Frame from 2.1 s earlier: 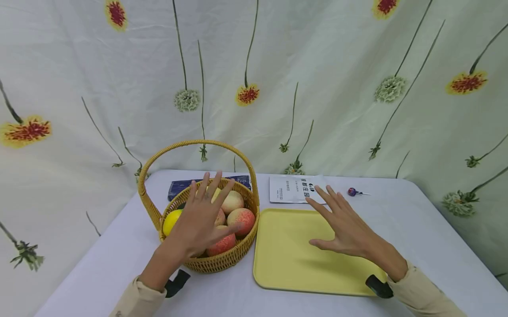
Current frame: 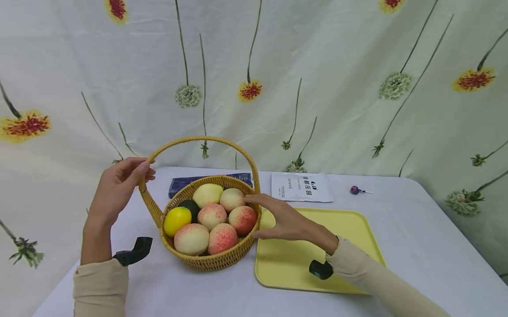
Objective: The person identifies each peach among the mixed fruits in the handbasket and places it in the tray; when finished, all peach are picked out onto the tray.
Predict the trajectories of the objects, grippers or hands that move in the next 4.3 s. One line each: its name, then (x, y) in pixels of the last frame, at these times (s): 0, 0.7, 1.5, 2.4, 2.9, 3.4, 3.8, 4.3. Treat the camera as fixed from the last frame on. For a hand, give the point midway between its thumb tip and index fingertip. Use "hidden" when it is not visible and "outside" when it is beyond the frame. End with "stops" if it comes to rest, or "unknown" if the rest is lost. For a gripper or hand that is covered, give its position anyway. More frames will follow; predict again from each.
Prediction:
right hand: (237, 217) (225, 214) (224, 214) (224, 219) (226, 219) (227, 218) (226, 218) (223, 214)

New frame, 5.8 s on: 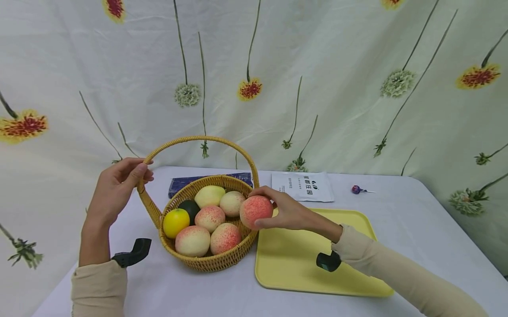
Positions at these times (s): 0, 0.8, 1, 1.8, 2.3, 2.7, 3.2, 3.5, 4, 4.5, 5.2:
pink peach: (256, 212) (268, 211) (272, 212) (277, 215) (278, 218) (279, 218) (277, 220) (278, 222) (279, 222) (279, 223) (277, 228)
right hand: (241, 209) (255, 206) (258, 208) (265, 210) (265, 211) (266, 212) (264, 215) (263, 218) (264, 220) (263, 219) (254, 203)

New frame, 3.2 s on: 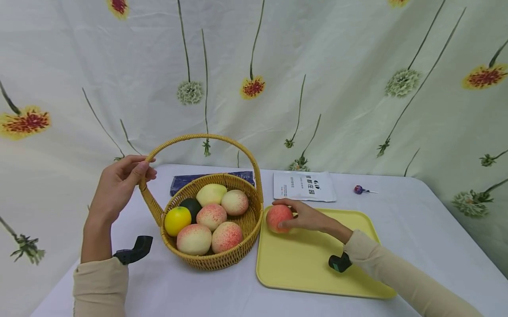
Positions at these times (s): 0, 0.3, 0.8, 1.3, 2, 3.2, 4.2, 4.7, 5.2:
right hand: (265, 214) (265, 217) (266, 219) (264, 218) (256, 202) (222, 223) (214, 235) stops

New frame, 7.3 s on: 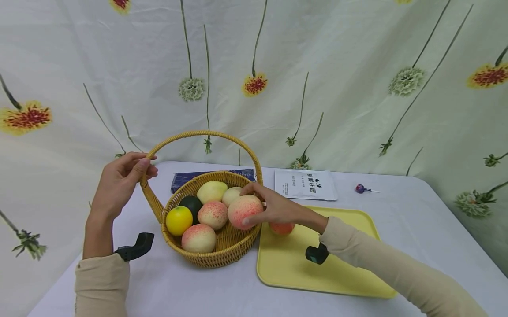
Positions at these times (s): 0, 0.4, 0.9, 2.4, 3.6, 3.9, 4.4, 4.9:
pink and cream peach: (245, 212) (250, 210) (258, 209) (289, 203) (308, 207) (309, 208) (314, 213) (315, 215)
right hand: (232, 208) (232, 208) (238, 208) (276, 199) (294, 204) (295, 205) (300, 209) (302, 211)

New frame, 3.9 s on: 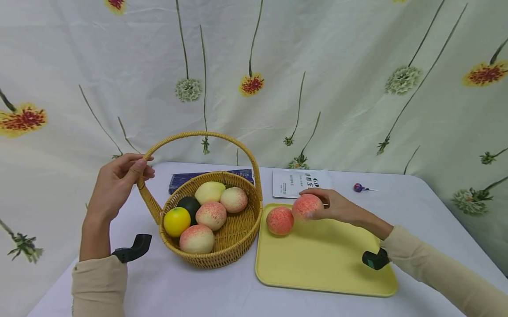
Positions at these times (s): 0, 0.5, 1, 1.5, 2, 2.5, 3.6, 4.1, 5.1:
pink and cream peach: (307, 208) (312, 212) (313, 215) (315, 219) stops
right hand: (293, 205) (298, 208) (300, 211) (301, 215) (301, 216) (301, 213) (300, 215) (295, 193) (240, 207)

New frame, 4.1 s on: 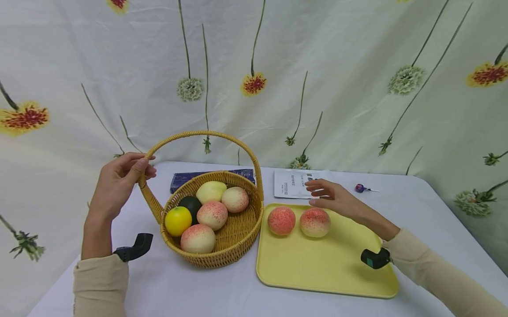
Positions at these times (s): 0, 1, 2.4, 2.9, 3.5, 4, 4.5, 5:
right hand: (297, 194) (241, 207) (193, 225) (185, 236) (178, 237) (181, 240) (185, 239) (190, 237)

